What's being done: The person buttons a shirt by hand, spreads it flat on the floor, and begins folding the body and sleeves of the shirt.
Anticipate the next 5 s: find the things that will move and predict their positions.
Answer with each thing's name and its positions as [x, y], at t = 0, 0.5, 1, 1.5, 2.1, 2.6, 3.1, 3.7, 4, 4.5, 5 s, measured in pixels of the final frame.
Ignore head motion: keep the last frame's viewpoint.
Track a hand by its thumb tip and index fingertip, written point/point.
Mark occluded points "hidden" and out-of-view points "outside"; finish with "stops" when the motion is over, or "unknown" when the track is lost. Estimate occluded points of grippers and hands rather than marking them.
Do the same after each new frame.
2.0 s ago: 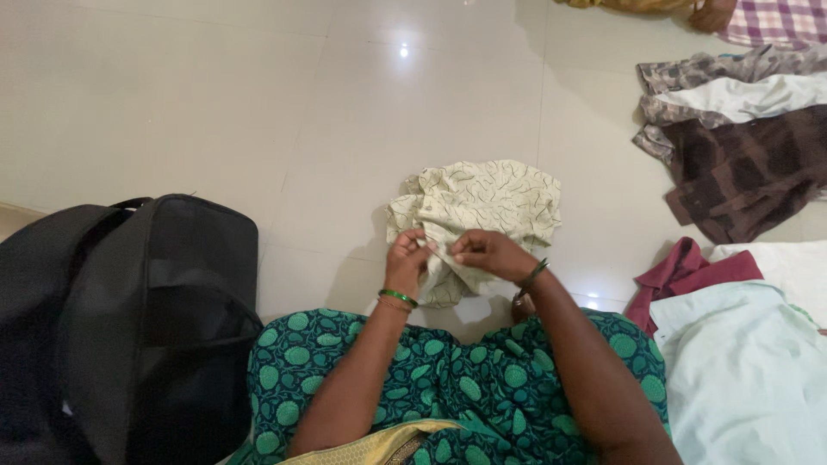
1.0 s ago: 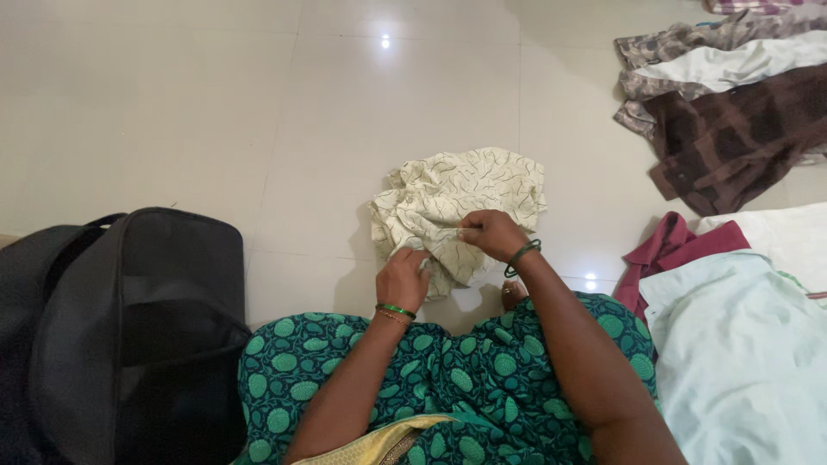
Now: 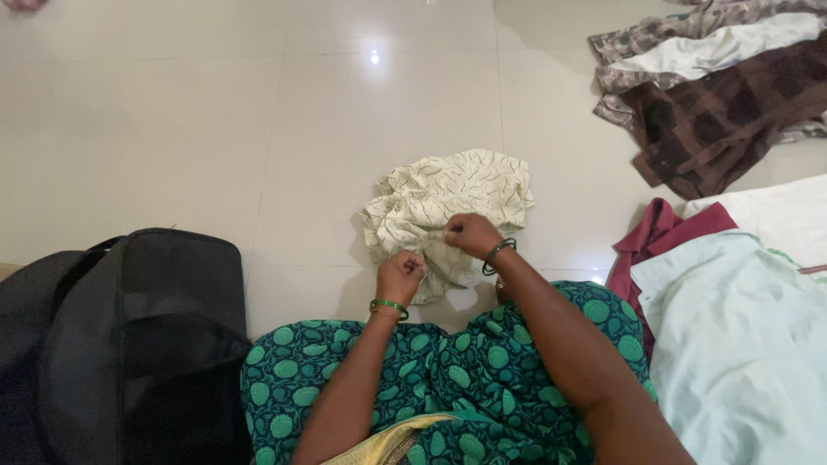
left hand: [423, 268]/[421, 264] [428, 269]/[428, 266] [422, 267]/[419, 265] [420, 266]/[418, 265] [422, 270]/[422, 267] [424, 264]/[418, 264] [416, 265]/[410, 264] [418, 260]/[412, 256] [421, 259]/[411, 250] [391, 241]/[380, 228] [420, 274]/[424, 266]
right hand: [446, 239]/[449, 235] [431, 269]/[437, 262] [432, 265]/[432, 266] [433, 268]/[430, 267] [432, 271]/[434, 271] [425, 271]/[429, 265] [427, 270]/[430, 261] [430, 259]/[430, 258] [430, 255]/[432, 258] [441, 240]/[443, 235] [450, 237]/[446, 232]

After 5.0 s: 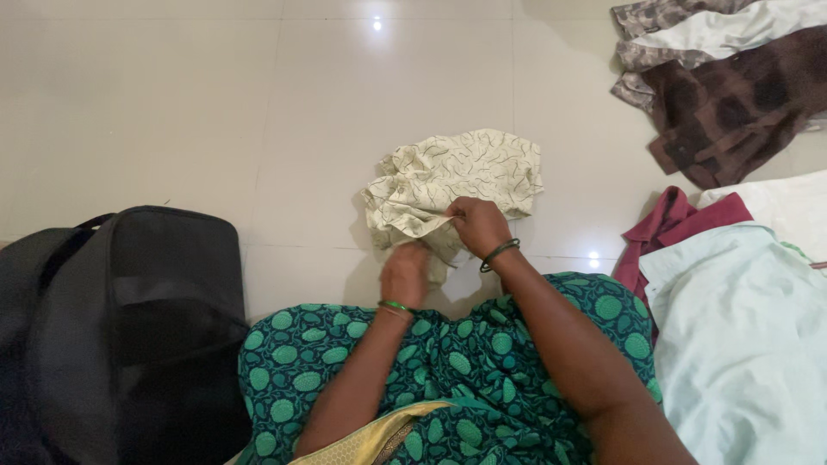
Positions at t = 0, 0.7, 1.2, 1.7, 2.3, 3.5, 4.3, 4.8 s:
cream patterned shirt: [452, 191] [455, 192] [453, 194] [457, 218] [448, 215] [428, 212] [434, 218] [435, 221]
left hand: [422, 258]/[428, 250] [408, 249]/[383, 228] [418, 265]/[425, 259] [418, 195]/[391, 178] [419, 262]/[439, 249] [410, 239]/[409, 228] [391, 241]/[397, 232] [377, 225]/[377, 209]
right hand: [455, 220]/[450, 214] [451, 217]/[446, 212] [456, 247]/[450, 244] [466, 198]/[466, 190] [503, 167]/[501, 159] [421, 237]/[424, 227] [459, 205]/[454, 202] [452, 216]/[444, 202]

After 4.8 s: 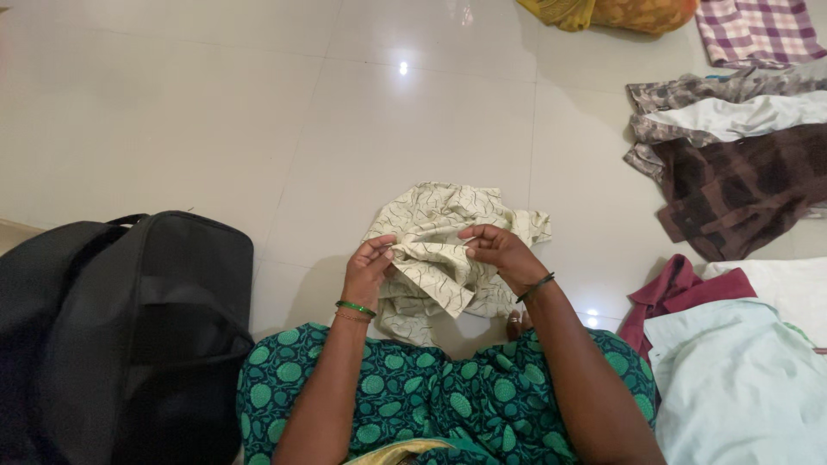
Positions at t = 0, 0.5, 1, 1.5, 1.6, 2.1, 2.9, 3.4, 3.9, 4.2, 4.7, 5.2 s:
left hand: [393, 253]/[394, 237] [405, 260]/[398, 261] [419, 271]/[415, 271] [392, 263]/[389, 261] [384, 261]/[381, 257] [406, 274]/[412, 271] [392, 256]/[400, 239] [376, 253]/[379, 234] [369, 253]/[367, 231] [379, 256]/[378, 230] [397, 257]/[395, 230] [426, 277]/[422, 274]
right hand: [467, 252]/[461, 238] [479, 247]/[473, 229] [493, 256]/[484, 253] [472, 263]/[464, 266] [465, 273]/[460, 274] [482, 243]/[478, 240] [481, 245]/[471, 225] [472, 253]/[474, 252] [472, 241]/[467, 236] [443, 267]/[447, 238] [434, 279]/[434, 251] [469, 240]/[464, 230]

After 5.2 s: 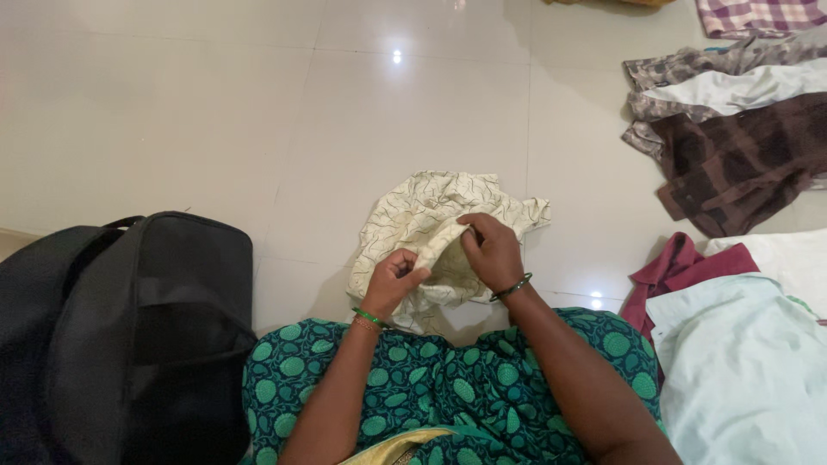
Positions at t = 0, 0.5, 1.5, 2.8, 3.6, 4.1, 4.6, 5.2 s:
cream patterned shirt: [442, 242] [444, 241] [446, 243] [455, 239] [447, 246] [460, 248] [466, 226] [528, 200]
left hand: [426, 270]/[422, 267] [415, 264]/[419, 263] [383, 252]/[383, 244] [377, 255]/[379, 251] [385, 262]/[392, 259] [423, 304]/[412, 296] [417, 264]/[375, 228] [410, 198]/[403, 180]
right hand: [468, 232]/[463, 221] [477, 223]/[473, 214] [465, 298]/[465, 286] [464, 257]/[461, 254] [490, 205]/[490, 200] [518, 155]/[516, 146] [506, 53]/[506, 41] outside

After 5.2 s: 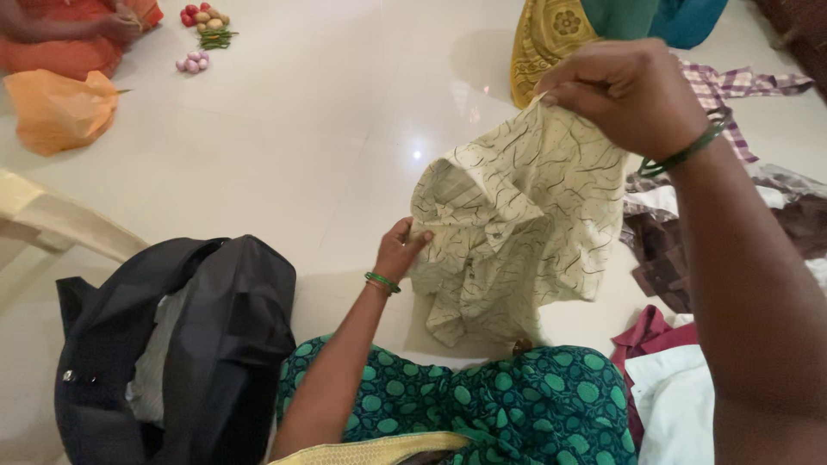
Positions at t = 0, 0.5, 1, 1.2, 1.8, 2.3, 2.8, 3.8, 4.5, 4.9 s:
cream patterned shirt: [514, 226] [512, 195] [482, 193] [492, 199] [538, 192] [576, 132] [576, 98] [466, 232] [445, 256] [445, 262]
left hand: [430, 233]/[425, 222] [368, 99]/[356, 100] [370, 83]/[342, 93] [375, 78]/[359, 92] [424, 73]/[414, 66] unknown
right hand: [547, 89]/[548, 85] [671, 93]/[677, 79] [673, 111]/[670, 115] [665, 119]/[664, 122] [711, 124]/[713, 137] [682, 170]/[685, 166] [646, 218]/[642, 201] [396, 339]/[393, 329] [495, 270]/[487, 262] [576, 285]/[580, 272]

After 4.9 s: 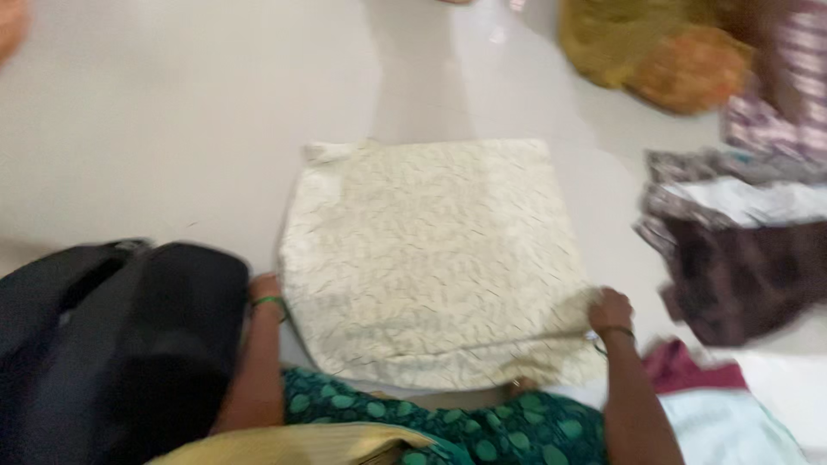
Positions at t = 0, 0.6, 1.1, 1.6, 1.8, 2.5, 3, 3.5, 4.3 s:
cream patterned shirt: [439, 262] [436, 252] [445, 260] [431, 264] [426, 260] [426, 260] [434, 242] [448, 241] [461, 258]
left hand: [276, 279]/[271, 275] [295, 265]/[296, 268] [271, 258]/[275, 256] [303, 277]/[295, 259] [361, 349]/[376, 332] [351, 295]/[360, 280] [331, 178]/[313, 157] [332, 153]/[332, 146] [412, 202]/[388, 194]
right hand: [592, 299]/[600, 281] [574, 299]/[594, 306] [570, 314]/[585, 300] [570, 282]/[571, 268] [520, 286]/[514, 276] [530, 262]/[526, 247] [528, 254]/[558, 230] [521, 254]/[555, 235] [517, 253]/[551, 236]

